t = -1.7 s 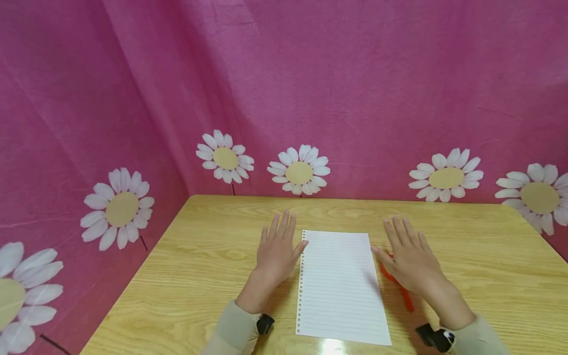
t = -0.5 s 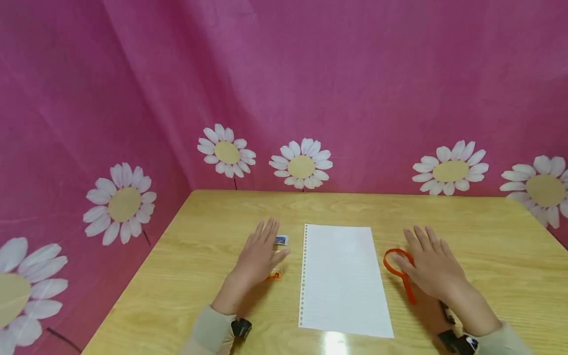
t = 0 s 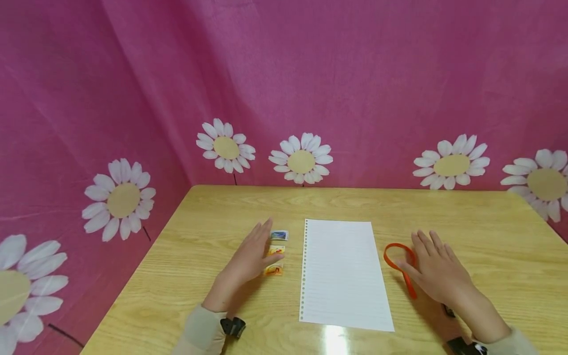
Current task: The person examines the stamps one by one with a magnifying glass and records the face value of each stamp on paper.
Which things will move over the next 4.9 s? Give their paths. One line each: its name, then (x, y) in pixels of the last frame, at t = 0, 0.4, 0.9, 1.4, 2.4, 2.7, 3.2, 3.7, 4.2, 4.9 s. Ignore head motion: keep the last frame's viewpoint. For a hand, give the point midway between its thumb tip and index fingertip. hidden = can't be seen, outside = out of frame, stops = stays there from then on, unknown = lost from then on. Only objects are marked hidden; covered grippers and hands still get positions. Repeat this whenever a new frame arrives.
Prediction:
left hand: (282, 235) (278, 239) (276, 250) (275, 263) stops
right hand: (402, 245) (405, 255) (405, 263) (404, 267) (406, 282) (406, 282) (406, 282) (408, 279) (413, 281) (413, 277)

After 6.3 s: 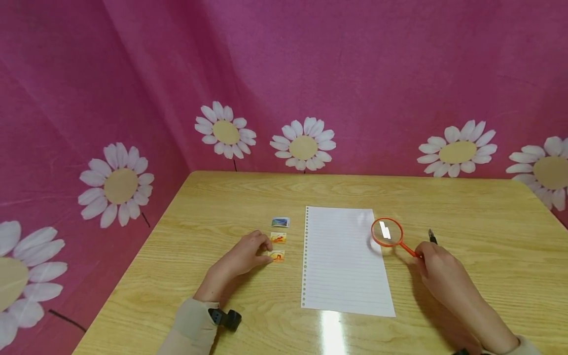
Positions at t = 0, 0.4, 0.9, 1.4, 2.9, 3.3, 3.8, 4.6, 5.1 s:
orange magnifying glass: (399, 243) (394, 243) (388, 245) (381, 248) (352, 253) (345, 254) (337, 255) (324, 256) (318, 257)
right hand: (414, 255) (410, 255) (403, 257) (397, 258) (371, 260) (363, 260) (355, 261) (343, 262) (338, 263)

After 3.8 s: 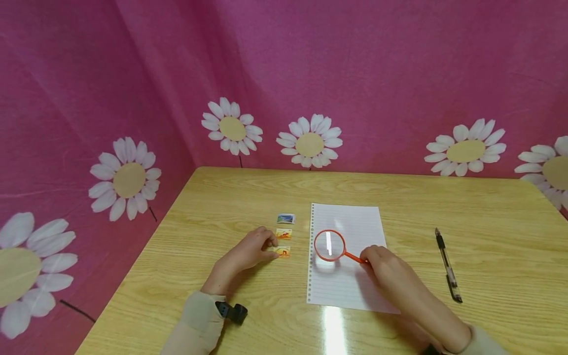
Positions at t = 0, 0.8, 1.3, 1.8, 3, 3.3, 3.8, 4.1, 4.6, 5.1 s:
orange magnifying glass: (343, 252) (330, 253) (325, 254) (319, 255) (308, 258) (306, 258) stops
right hand: (361, 259) (349, 259) (344, 260) (340, 261) (329, 262) (327, 262) stops

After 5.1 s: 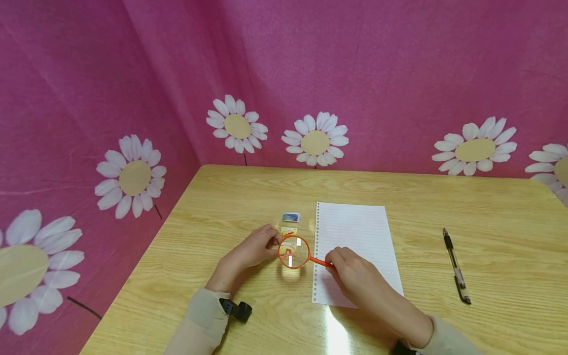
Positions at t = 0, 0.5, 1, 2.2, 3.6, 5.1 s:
orange magnifying glass: (309, 257) (309, 257) (314, 257) (329, 256) (354, 253) (385, 252)
right hand: (330, 262) (330, 262) (335, 262) (350, 262) (373, 260) (403, 261)

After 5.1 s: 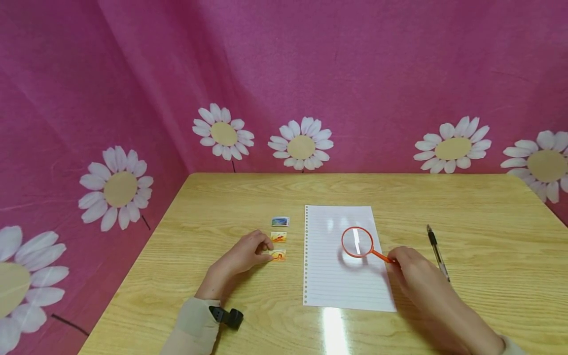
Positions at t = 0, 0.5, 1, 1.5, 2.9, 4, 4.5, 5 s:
orange magnifying glass: (371, 250) (381, 250) (390, 249) (399, 249) (408, 244) (410, 242) (410, 246) (408, 248)
right hand: (388, 259) (398, 260) (407, 260) (415, 263) (422, 259) (419, 256) (418, 259) (416, 266)

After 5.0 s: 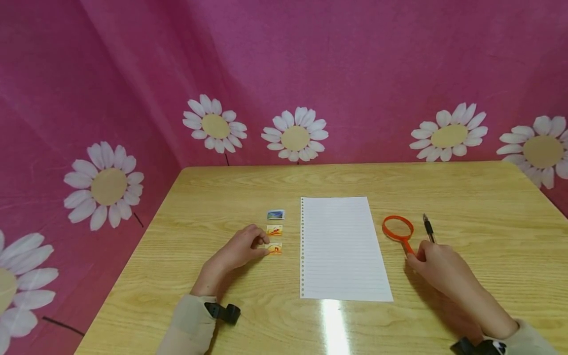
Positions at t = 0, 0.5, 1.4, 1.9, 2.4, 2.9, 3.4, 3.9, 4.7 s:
black pen: (432, 240) (432, 240) (432, 240) (432, 240) (432, 240) (432, 240) (432, 240) (453, 247) (459, 247)
left hand: (272, 245) (271, 244) (276, 242) (285, 250) (293, 260) (301, 270) (305, 277) stops
right hand: (412, 257) (409, 261) (405, 252) (409, 245) (416, 238) (422, 230) (424, 224) stops

